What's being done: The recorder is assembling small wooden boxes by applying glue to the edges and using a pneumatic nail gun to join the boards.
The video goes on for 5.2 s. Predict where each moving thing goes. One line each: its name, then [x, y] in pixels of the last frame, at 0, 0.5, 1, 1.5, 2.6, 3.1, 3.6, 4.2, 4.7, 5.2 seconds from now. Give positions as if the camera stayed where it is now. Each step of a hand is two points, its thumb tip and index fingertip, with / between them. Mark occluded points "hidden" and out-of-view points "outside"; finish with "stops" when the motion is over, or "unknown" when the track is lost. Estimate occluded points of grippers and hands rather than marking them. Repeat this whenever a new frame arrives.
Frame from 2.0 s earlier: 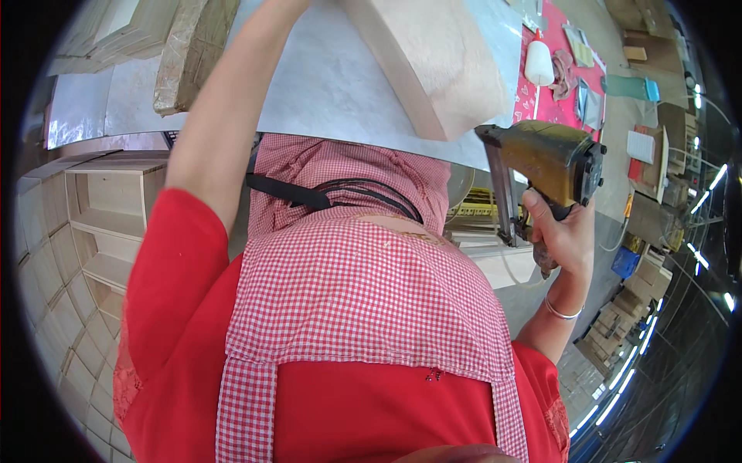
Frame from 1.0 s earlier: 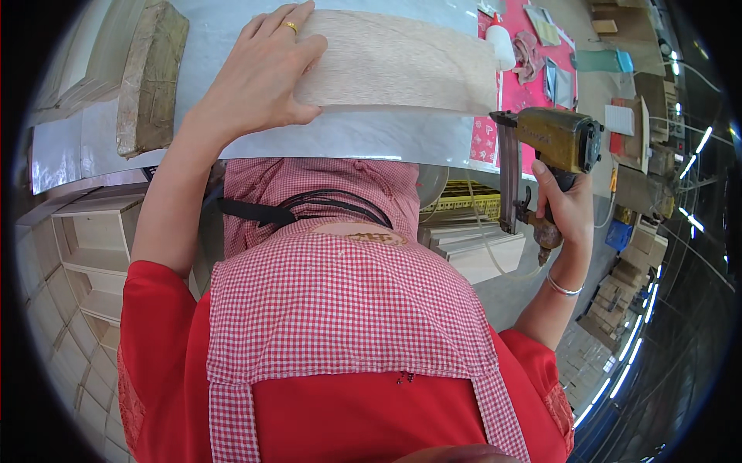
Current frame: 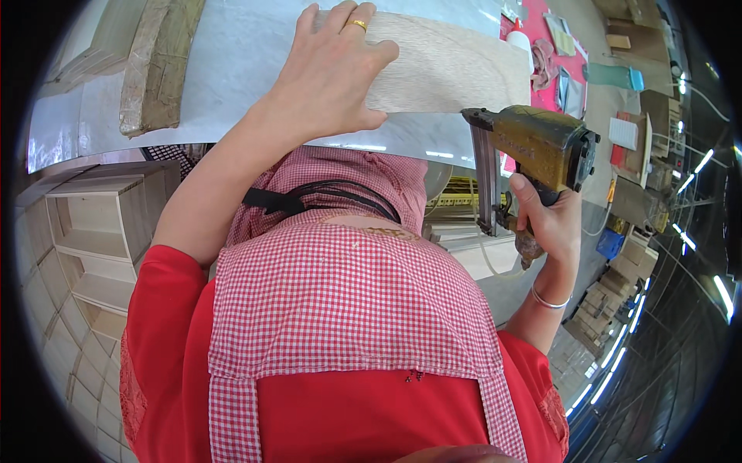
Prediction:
pneumatic nail gun: [533, 157] [535, 162] [451, 155] [448, 154] [399, 66] [418, 69] [582, 134] [541, 125] [546, 133] [546, 133]
open rectangular wooden box: [438, 67] [420, 68] [409, 53] [411, 53] [392, 51] [390, 55] [386, 30] [316, 15] [285, 4] [139, 396]
left hand: [375, 100]/[375, 59] [359, 119]/[359, 27] [341, 112]/[347, 24] [346, 111]/[350, 25] [352, 115]/[313, 10] [351, 116]/[314, 12] [250, 70]/[274, 67] [250, 69]/[242, 66] [232, 77]/[224, 51] [158, 392]/[152, 385]
right hand: [510, 178]/[523, 166] [512, 178]/[517, 172] [427, 196]/[443, 165] [421, 193]/[437, 169] [403, 108]/[426, 94] [423, 105]/[440, 98] [569, 141]/[580, 136] [526, 130]/[547, 129] [534, 92]/[544, 84] [451, 26]/[460, 11]

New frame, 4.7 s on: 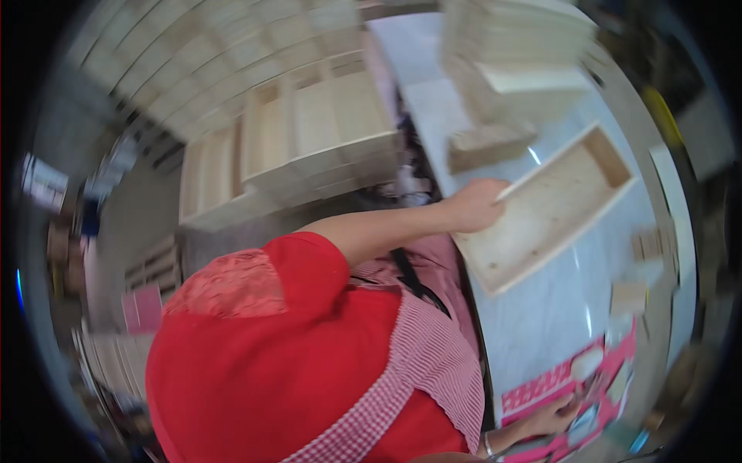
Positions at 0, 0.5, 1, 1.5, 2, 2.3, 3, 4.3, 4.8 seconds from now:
open rectangular wooden box: [545, 208] [208, 131] [233, 156] hidden hidden hidden hidden hidden hidden
long wooden side board: [536, 79] [536, 79] [536, 79] [536, 79] [536, 79] [536, 79] [536, 69] [503, 206] [496, 206]
small square wooden end board: [628, 299] [628, 299] [628, 299] [628, 299] [631, 294] [627, 305] [569, 351] [532, 361] [521, 345]
left hand: [493, 201]/[503, 188] [201, 156]/[203, 151] [222, 177]/[223, 176] [201, 168]/[200, 170] [334, 99]/[335, 75] [468, 117]/[481, 85] [519, 88]/[513, 69] [511, 187]/[515, 166] [505, 285]/[543, 268]
right hand: [572, 390]/[582, 393] [577, 304]/[589, 302] [565, 288]/[580, 283] [568, 280]/[592, 282] [621, 281]/[632, 319] [621, 288]/[630, 319] [558, 336]/[585, 366] [530, 355]/[535, 365] [514, 340]/[523, 344]

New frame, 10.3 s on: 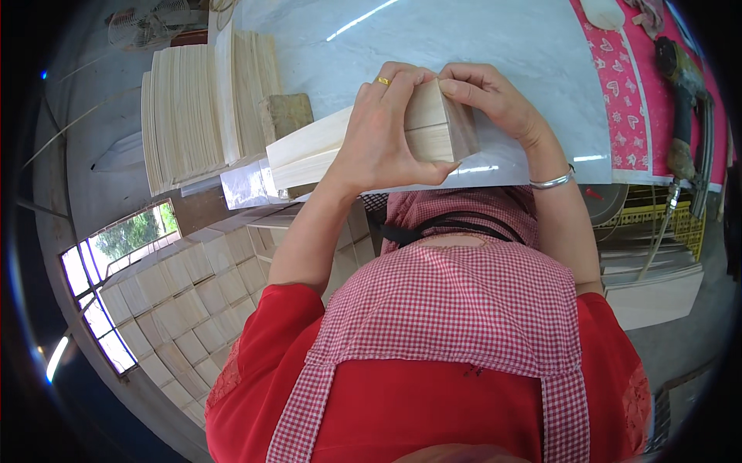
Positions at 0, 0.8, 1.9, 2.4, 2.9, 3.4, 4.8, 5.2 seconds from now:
pneumatic nail gun: [684, 96] [684, 96] [684, 96] [686, 84] [677, 84] [526, 158] [468, 62] [466, 55]
long wooden side board: [357, 138] [356, 140] [352, 144] [358, 133] [363, 117] [369, 111] [365, 118] [366, 120]
left hand: [441, 160]/[431, 80] [443, 159]/[433, 79] [445, 162]/[433, 86] [461, 147]/[444, 70] [477, 137]/[454, 63] [483, 133]/[461, 57] [486, 133]/[445, 79] [485, 143]/[448, 75]
right hand: [443, 87]/[440, 103] [458, 159]/[444, 79] [627, 53]/[626, 45] [668, 103]/[701, 91] [680, 104]/[694, 111] [603, 187]/[606, 119] [565, 78]/[557, 29] [562, 79]/[556, 23]

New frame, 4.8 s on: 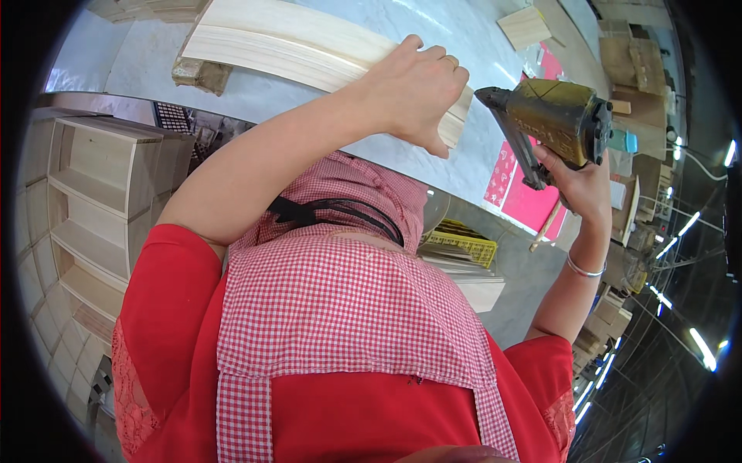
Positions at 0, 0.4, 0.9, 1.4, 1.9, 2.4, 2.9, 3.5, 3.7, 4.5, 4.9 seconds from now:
pneumatic nail gun: [550, 125] [547, 119] [549, 120] [554, 179] [548, 195] stops
long wooden side board: [330, 52] [328, 54] [330, 54] [364, 51] [417, 70] [351, 92] [363, 81] [415, 85] [429, 85] stops
small square wooden end board: [524, 28] [524, 28] [524, 28] [524, 28] [524, 28] [517, 28] [489, 154] [452, 129] [448, 125] stops
left hand: [440, 137]/[445, 85] [435, 143]/[447, 84] [436, 147]/[448, 81] [414, 53]/[388, 27] [384, 52]/[381, 44] [321, 114]/[324, 113] [423, 151]/[453, 101] [445, 155]/[479, 102] [451, 155]/[487, 105] stops
right hand: [537, 148]/[548, 128] [535, 147]/[547, 125] [536, 145]/[548, 127] [537, 194]/[557, 183] [538, 129]/[550, 127] [508, 38]/[516, 46] [463, 158]/[476, 155] [428, 144]/[467, 121] [423, 141]/[464, 119] unknown

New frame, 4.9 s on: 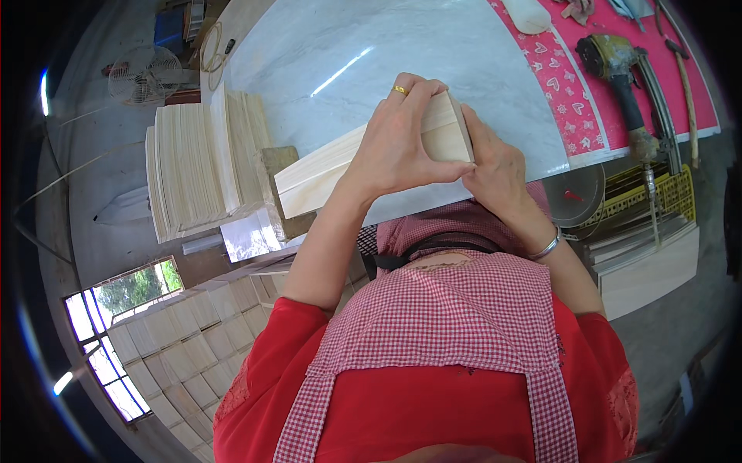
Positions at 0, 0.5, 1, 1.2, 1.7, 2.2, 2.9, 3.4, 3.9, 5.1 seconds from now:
pneumatic nail gun: [621, 82] [621, 82] [621, 82] [621, 82] [621, 82] [621, 82] [622, 54] [577, 116] [549, 114] [499, 41]
left hand: [459, 165]/[442, 94] [457, 165]/[439, 93] [457, 161]/[436, 93] [458, 160]/[437, 92] [457, 164]/[437, 94] [459, 159]/[436, 90] [481, 147]/[452, 79] [483, 146]/[458, 79] [484, 146]/[459, 84] [485, 152]/[445, 96]
right hand: [464, 158]/[469, 105] [465, 165]/[475, 116] [468, 170]/[472, 151] [470, 170]/[471, 151] [451, 178]/[463, 104] [517, 185]/[525, 139] [633, 94]/[637, 70] [600, 160]/[595, 101] [568, 162]/[559, 104] [529, 76]/[516, 35]

